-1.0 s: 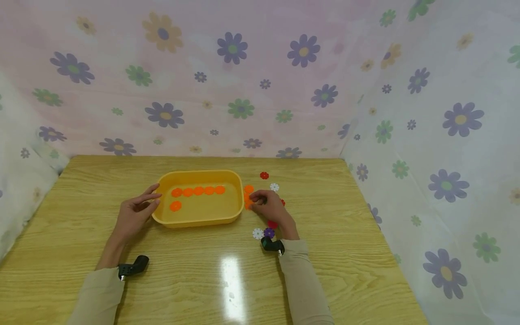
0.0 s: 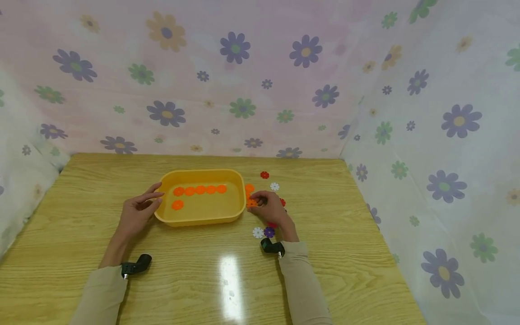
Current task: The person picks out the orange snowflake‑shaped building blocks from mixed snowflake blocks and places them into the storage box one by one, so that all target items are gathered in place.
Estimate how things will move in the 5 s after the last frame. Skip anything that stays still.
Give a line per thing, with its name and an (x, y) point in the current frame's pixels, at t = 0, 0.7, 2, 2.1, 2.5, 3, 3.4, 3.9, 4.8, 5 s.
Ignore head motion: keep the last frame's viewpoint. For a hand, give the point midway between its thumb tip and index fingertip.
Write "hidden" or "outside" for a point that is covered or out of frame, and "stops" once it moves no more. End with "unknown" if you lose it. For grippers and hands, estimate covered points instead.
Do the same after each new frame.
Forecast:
orange snowflake block: (252, 203) (252, 204) (249, 177) (242, 178) (212, 187) (190, 191) (184, 196) (187, 206) stops
right hand: (253, 206) (255, 199) (255, 178) (248, 181) (219, 189) (196, 190) (189, 195) (190, 204) stops

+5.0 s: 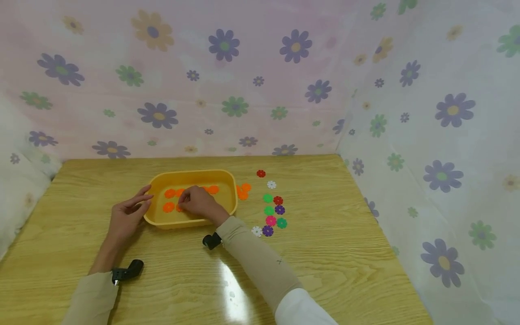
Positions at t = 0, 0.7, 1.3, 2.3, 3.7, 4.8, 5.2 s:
right hand: (182, 207) (183, 207) (183, 207) (183, 178) (249, 185) stops

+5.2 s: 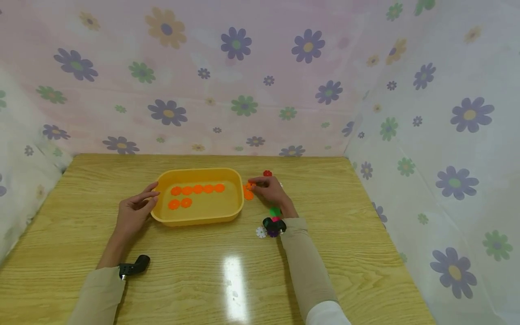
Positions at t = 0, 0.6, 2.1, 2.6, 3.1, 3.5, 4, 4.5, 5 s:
orange snowflake block: (252, 186) (251, 184) (239, 165) (214, 182) (201, 190) (199, 191) (199, 196) (199, 202) (198, 201)
right hand: (254, 186) (254, 184) (245, 168) (220, 187) (207, 192) (204, 192) (203, 195) (202, 201) (201, 202)

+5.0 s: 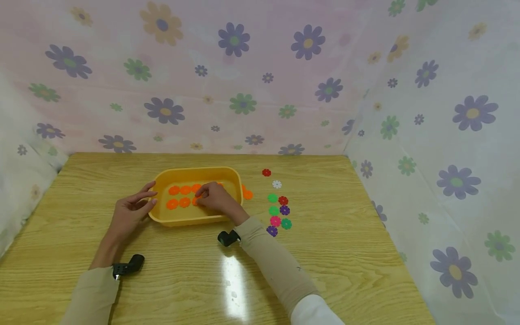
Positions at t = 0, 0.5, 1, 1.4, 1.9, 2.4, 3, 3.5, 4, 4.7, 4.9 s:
right hand: (199, 201) (198, 202) (198, 202) (199, 201) (198, 182) (237, 168) (250, 194) (250, 197) stops

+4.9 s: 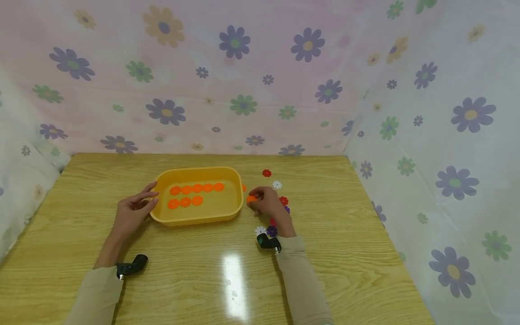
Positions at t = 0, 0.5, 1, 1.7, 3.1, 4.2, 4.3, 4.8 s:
orange snowflake block: (252, 199) (255, 200) (254, 199) (236, 183) (208, 205) stops
right hand: (252, 200) (256, 200) (258, 200) (239, 184) (210, 202) stops

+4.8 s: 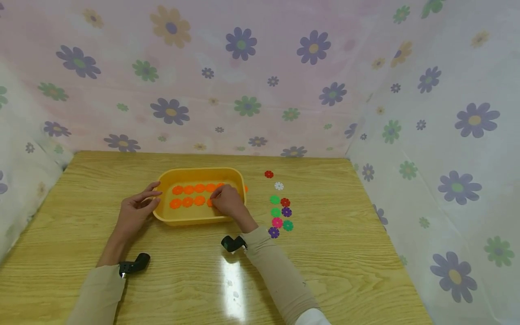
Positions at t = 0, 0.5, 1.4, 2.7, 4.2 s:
right hand: (215, 202) (215, 201) (214, 203) (226, 174) (255, 188)

